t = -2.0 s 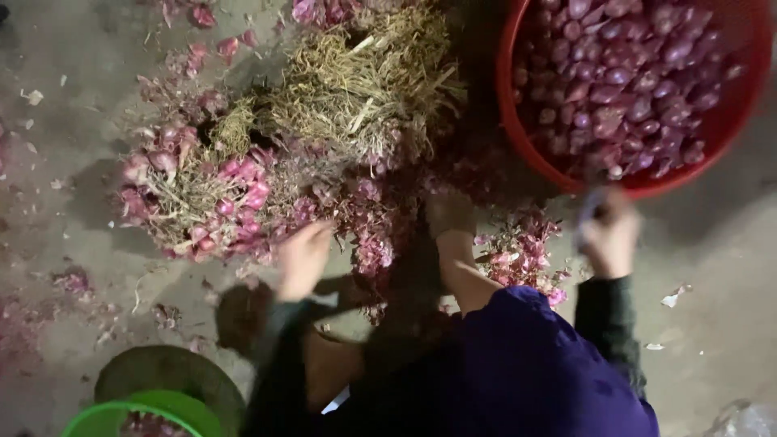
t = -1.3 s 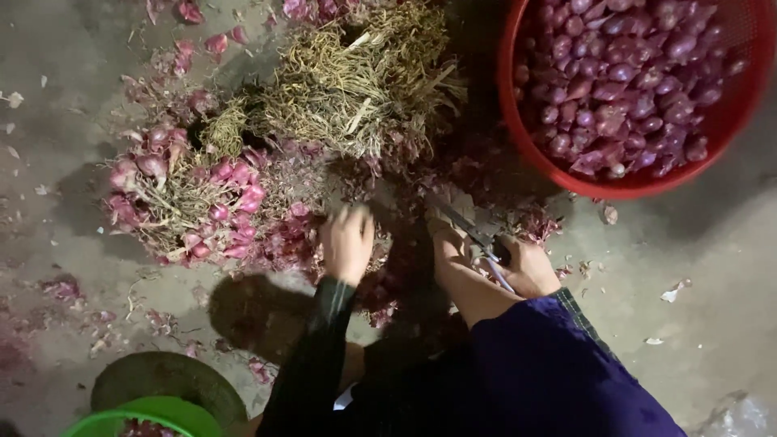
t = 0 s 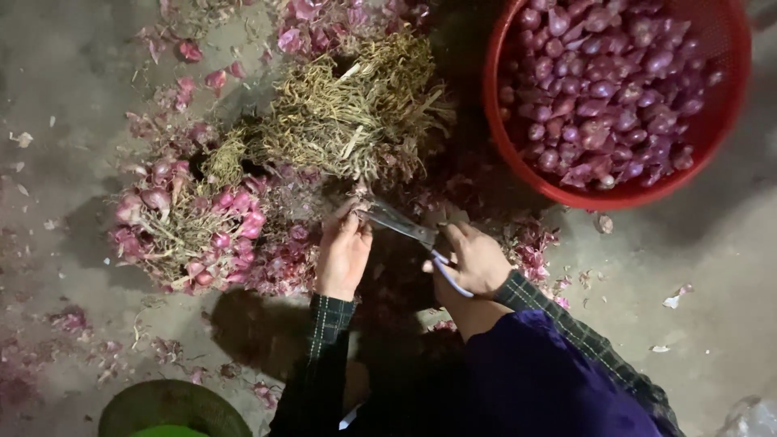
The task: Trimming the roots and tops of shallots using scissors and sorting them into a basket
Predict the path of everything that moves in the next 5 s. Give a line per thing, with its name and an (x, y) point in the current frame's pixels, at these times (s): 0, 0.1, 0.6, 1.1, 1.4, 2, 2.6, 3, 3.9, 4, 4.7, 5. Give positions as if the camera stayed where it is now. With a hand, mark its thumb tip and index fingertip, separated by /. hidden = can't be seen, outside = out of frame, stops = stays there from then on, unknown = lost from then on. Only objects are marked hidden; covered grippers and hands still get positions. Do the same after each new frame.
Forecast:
scissors with lavender handles: (422, 239) (419, 238) (425, 237) (423, 238) (418, 198) (426, 195) (412, 222) (428, 209) (527, 234) (464, 234) (426, 222) (415, 232)
purple shallot: (358, 209) (361, 207) (361, 210) (363, 213) (397, 227) (402, 231) (404, 245) (420, 249) hidden hidden hidden hidden
left hand: (356, 215)/(357, 199) (359, 218)/(360, 201) (365, 214)/(355, 193) (367, 218)/(344, 192) (392, 228)/(388, 216) (390, 230)/(395, 223) (406, 260)/(398, 255) (399, 251)/(400, 254) (366, 201)/(357, 188) (363, 204)/(357, 193) (365, 202)/(361, 189) (367, 212)/(361, 198)
right hand: (435, 264)/(448, 236) (429, 264)/(444, 237) (434, 259)/(443, 241) (431, 263)/(445, 246) (402, 243)/(414, 225) (406, 234)/(405, 220) (411, 252)/(416, 252) (419, 230)/(416, 252) (527, 228)/(531, 208) (475, 243)/(474, 232) (433, 247)/(445, 225) (424, 258)/(437, 226)

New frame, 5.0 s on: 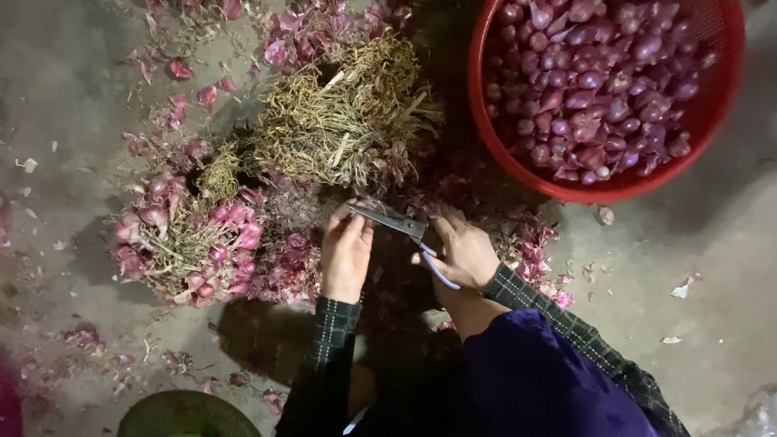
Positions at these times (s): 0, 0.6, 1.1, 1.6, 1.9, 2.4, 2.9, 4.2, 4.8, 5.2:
scissors with lavender handles: (414, 233) (416, 208) (515, 220) (466, 237) (437, 240) (432, 246) (417, 226) (396, 213) (466, 190) (500, 221)
purple shallot: (361, 211) (394, 231) hidden hidden hidden hidden hidden hidden hidden hidden
purple shallot: hidden hidden hidden hidden (358, 210) (348, 215) (354, 223) (385, 235) hidden hidden
left hand: (362, 217)/(356, 203) (394, 226)/(392, 221) (364, 217)/(364, 218) (361, 215)/(356, 212) (359, 211)/(355, 205) (346, 214)/(344, 214) (347, 216)/(350, 213) (385, 251)/(377, 228) (154, 401)/(149, 392) (372, 209)/(372, 204)
right hand: (424, 259)/(436, 226) (406, 250)/(422, 233) (500, 214)/(499, 202) (480, 243)/(478, 234) (451, 256)/(455, 243) (428, 258)/(442, 261) (417, 237)/(429, 243) (399, 248)/(402, 237) (474, 208)/(476, 184) (502, 235)/(509, 212)

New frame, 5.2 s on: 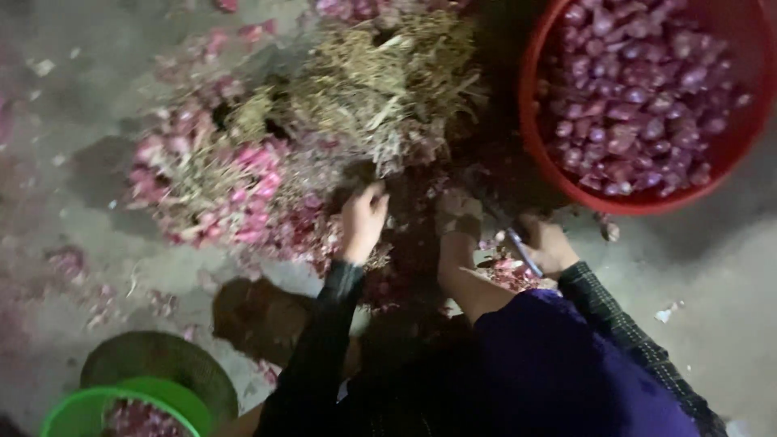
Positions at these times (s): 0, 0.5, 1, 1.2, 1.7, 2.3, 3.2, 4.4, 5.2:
scissors with lavender handles: (510, 234) (484, 236) (454, 223) (461, 227) (450, 218) (444, 204) (468, 185) (460, 191) (440, 228)
purple shallot: hidden (387, 185) (398, 200) (401, 200) (398, 200) (429, 211) (441, 210) (427, 215) (394, 194)
left hand: (388, 200)/(389, 194) (391, 187)/(387, 183) (399, 187)/(395, 188) (401, 187)/(399, 189) (404, 191)/(400, 189) (425, 220)/(433, 210) (436, 226)/(432, 202) (435, 231)/(424, 215) (387, 202)/(385, 177)
right hand: (511, 248)/(519, 227) (490, 255)/(494, 235) (474, 254)/(463, 225) (466, 247)/(474, 235) (455, 238)/(461, 216) (434, 229)/(443, 203) (440, 218)/(446, 204) (438, 224)/(450, 210) (450, 253)/(462, 232)

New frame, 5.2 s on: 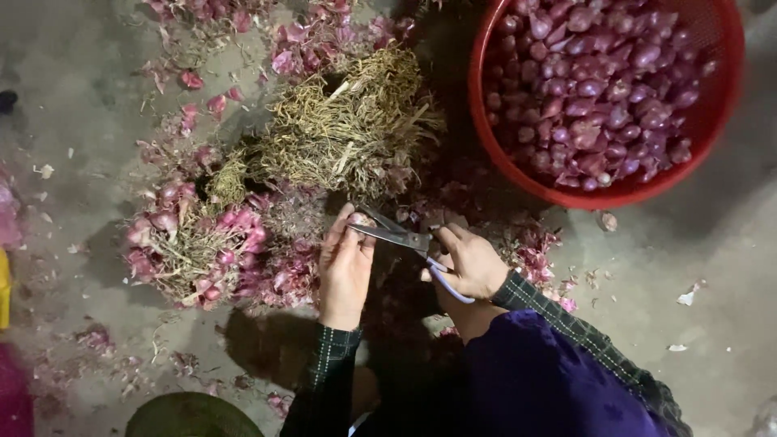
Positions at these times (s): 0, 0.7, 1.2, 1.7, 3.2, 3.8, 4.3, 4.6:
scissors with lavender handles: (415, 244) (420, 245) (449, 246) (449, 247) (400, 215) (399, 227) (410, 221) (413, 182)
pink shallot: hidden hidden hidden hidden (340, 198) (344, 201) (357, 205) (386, 219)
left hand: (355, 231)/(352, 207) (353, 227)/(346, 210) (368, 221)/(366, 218) (343, 189)/(337, 185) (351, 198)/(345, 191) (341, 209)/(344, 198) (354, 212)/(356, 195) (382, 226)/(383, 207)
right hand: (427, 267)/(439, 243) (432, 271)/(444, 246) (450, 260)/(459, 246) (456, 255)/(469, 239) (413, 231)/(426, 219) (409, 256)/(424, 223) (408, 248)/(422, 233) (392, 225)/(398, 208)

